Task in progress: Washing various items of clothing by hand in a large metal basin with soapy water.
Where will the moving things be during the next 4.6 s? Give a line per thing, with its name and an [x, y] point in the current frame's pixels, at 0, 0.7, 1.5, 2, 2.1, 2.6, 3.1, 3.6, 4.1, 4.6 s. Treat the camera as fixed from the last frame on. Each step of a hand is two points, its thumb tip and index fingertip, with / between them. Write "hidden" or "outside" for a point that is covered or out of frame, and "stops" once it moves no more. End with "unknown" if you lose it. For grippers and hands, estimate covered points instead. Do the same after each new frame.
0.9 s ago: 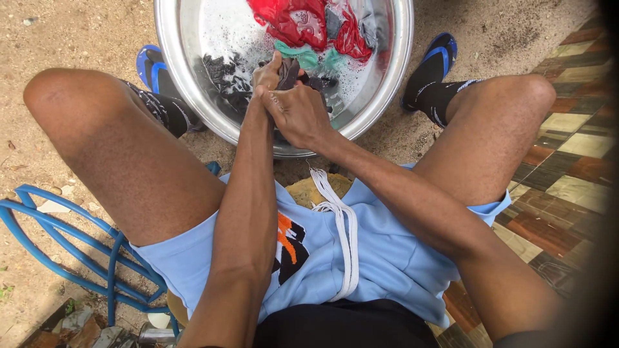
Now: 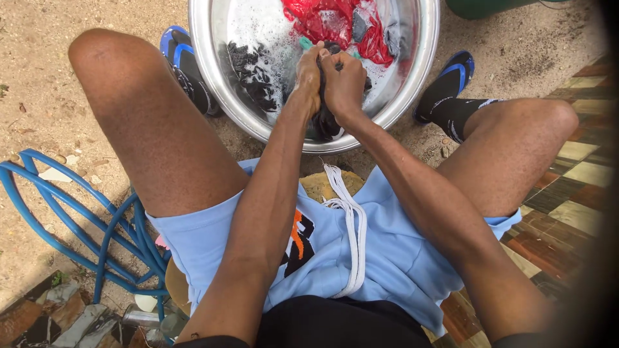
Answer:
dark grey garment: [326, 97] [321, 94] [336, 68] [327, 104] [322, 109] [320, 160] [327, 115] [319, 122] [330, 111] [305, 61]
left hand: [310, 42]/[330, 57] [312, 38]/[322, 50] [317, 61]/[330, 36] [327, 131]/[308, 85] [327, 133]/[307, 90] [315, 140]/[308, 113] [297, 114]/[303, 96] [304, 130]/[304, 131] [314, 120]/[309, 119] [308, 24]/[329, 38]
right hand: [323, 52]/[326, 70] [329, 58]/[324, 48] [352, 25]/[357, 9] [336, 110]/[340, 89] [331, 115]/[336, 96] [330, 132]/[340, 119] [334, 103]/[334, 99] [324, 103]/[337, 96] [331, 90]/[334, 95] [307, 37]/[323, 54]

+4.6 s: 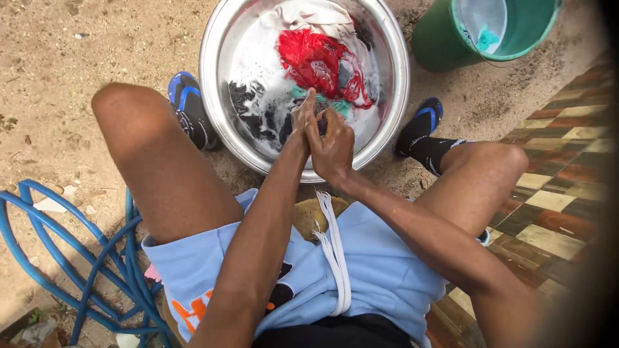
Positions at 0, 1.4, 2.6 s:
dark grey garment: [308, 126] [304, 166] [293, 169]
left hand: [311, 95]/[326, 106] [295, 119]/[319, 137] [297, 131]/[304, 146]
right hand: [311, 115]/[322, 125] [318, 115]/[316, 139] [307, 148]/[307, 171]

